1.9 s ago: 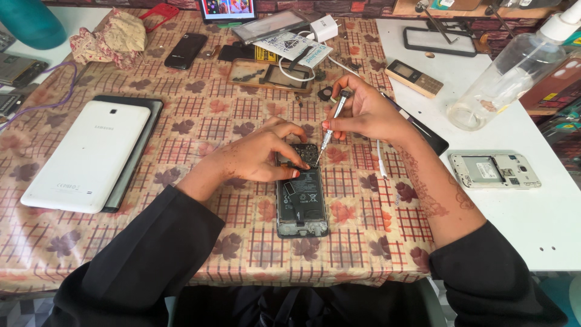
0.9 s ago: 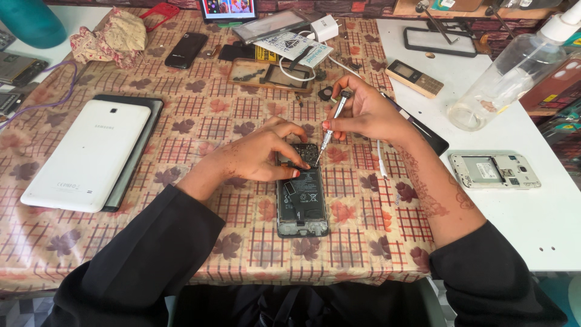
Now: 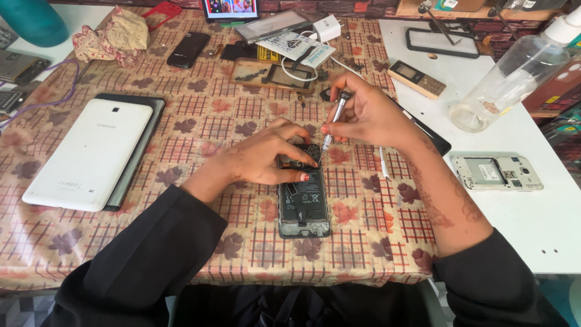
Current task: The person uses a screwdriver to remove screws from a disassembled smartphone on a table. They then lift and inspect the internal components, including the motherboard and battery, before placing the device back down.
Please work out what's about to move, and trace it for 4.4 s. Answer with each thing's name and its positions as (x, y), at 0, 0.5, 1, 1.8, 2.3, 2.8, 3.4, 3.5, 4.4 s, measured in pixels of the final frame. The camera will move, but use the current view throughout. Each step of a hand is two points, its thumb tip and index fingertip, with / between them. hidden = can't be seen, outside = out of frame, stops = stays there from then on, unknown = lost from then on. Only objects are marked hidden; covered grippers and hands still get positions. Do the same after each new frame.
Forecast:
silver precision screwdriver: (333, 124) (321, 131) (324, 137) (325, 137) (321, 134) (322, 133) (321, 140) stops
right hand: (326, 129)/(333, 101) (317, 143)/(322, 105) (323, 156)/(333, 116) (317, 155)/(335, 115) (321, 151)/(333, 111) (320, 142)/(332, 105) (319, 152)/(331, 113) (321, 148)/(327, 115) (323, 153)/(326, 112)

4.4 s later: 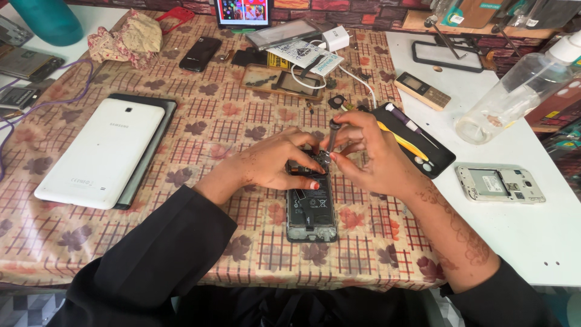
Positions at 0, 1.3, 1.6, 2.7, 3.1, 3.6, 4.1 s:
silver precision screwdriver: (330, 144) (333, 141) (335, 139) (344, 137) (348, 132) (350, 127) (357, 138)
left hand: (312, 191)/(318, 174) (310, 186)/(319, 170) (276, 93)/(280, 77) outside outside outside (302, 41)/(280, 42)
right hand: (333, 157)/(338, 118) (333, 154)/(346, 113) (344, 146)/(350, 110) (349, 149)/(361, 119) (353, 141)/(365, 111) (353, 139)/(366, 106) (353, 148)/(369, 116)

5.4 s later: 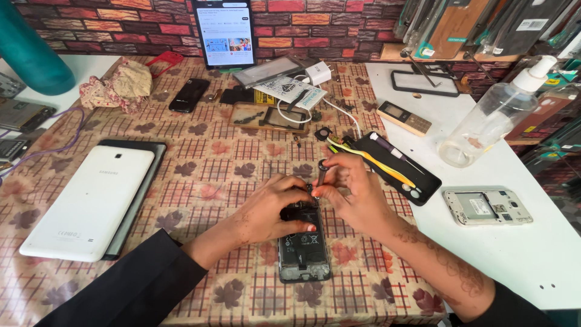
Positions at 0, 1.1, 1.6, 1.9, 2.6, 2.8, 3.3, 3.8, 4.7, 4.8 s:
silver precision screwdriver: (320, 182) (325, 175) (327, 178) (324, 175) (322, 175) (324, 176) (331, 171) (332, 175) (326, 168) (324, 179)
left hand: (310, 233)/(310, 205) (310, 234)/(308, 211) (311, 234)/(308, 210) (310, 234)/(307, 210) (310, 235)/(307, 210) (310, 235)/(307, 210) (226, 155)/(229, 149) (257, 191)/(258, 180) (280, 238)/(290, 175) (281, 239)/(290, 177)
right hand: (316, 190)/(329, 160) (323, 186)/(334, 153) (323, 188)/(340, 155) (322, 181)/(335, 151) (322, 187)/(332, 151) (321, 185)/(335, 150) (324, 180)/(342, 146) (324, 180)/(349, 153) (328, 182)/(325, 144) (327, 191)/(325, 157)

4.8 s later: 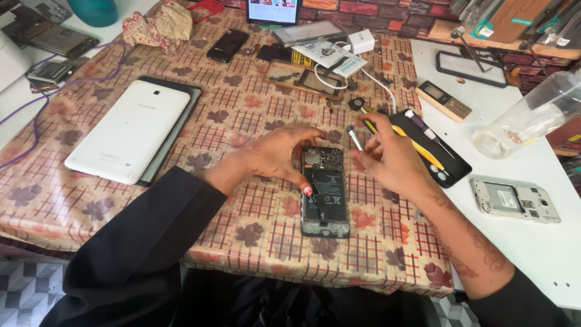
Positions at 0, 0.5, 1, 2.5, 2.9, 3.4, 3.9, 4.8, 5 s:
disassembled black smartphone: (325, 191) (330, 193) (330, 197) (336, 184) stops
silver precision screwdriver: (358, 144) (347, 150) stops
left hand: (306, 194)/(323, 136) (316, 179)/(317, 142) (299, 195)/(316, 140) (310, 156)/(321, 135) stops
right hand: (358, 156)/(362, 122) (327, 190)/(326, 174) (325, 189)/(316, 168) (327, 164)/(338, 160) (331, 163)/(332, 156) (327, 165)/(333, 158) (327, 168)/(337, 160) (324, 169)/(334, 160) (323, 172)/(326, 163)

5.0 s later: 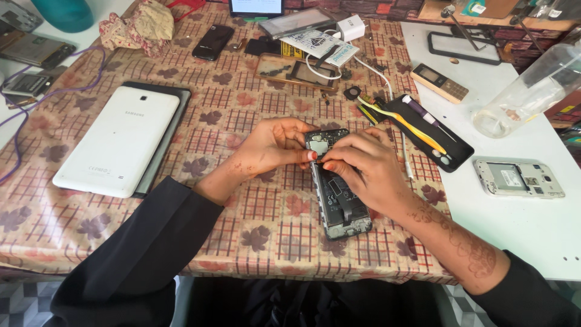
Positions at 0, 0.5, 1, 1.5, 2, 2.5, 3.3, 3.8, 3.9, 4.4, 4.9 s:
disassembled black smartphone: (337, 183) (340, 189) (340, 186) (345, 188) (342, 205) stops
left hand: (310, 157)/(316, 136) (306, 168)/(305, 144) (309, 152)/(309, 134) (310, 178)/(314, 149) (306, 194)/(300, 179) (302, 199)/(298, 181) stops
right hand: (324, 169)/(326, 160) (328, 169)/(330, 164) (334, 159)/(337, 154) (333, 170)/(327, 165) (331, 203)/(320, 191) (328, 202)/(317, 181) (329, 204)/(323, 187) stops

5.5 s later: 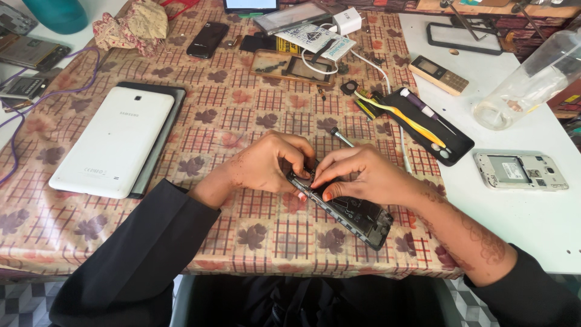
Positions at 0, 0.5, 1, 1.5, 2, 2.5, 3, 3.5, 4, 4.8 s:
disassembled black smartphone: (340, 203) (340, 203) (341, 203) (341, 204) (341, 204) (343, 200) (344, 198) (344, 192) (348, 179) (347, 171)
left hand: (301, 199)/(294, 178) (300, 199)/(296, 178) (300, 199)/(294, 178) (299, 198)/(296, 178) (300, 198)/(296, 178) (302, 187)/(313, 173) (304, 184)/(311, 175) (300, 174)/(315, 169) (306, 152)/(307, 106) (315, 163)/(319, 161)
right hand: (326, 202)/(315, 187) (325, 199)/(315, 184) (330, 213)/(319, 191) (328, 206)/(317, 190) (327, 208)/(316, 191) (333, 209)/(326, 174) (349, 201)/(333, 161) (330, 164)/(339, 134) (333, 162)/(336, 115) (337, 153)/(338, 115)

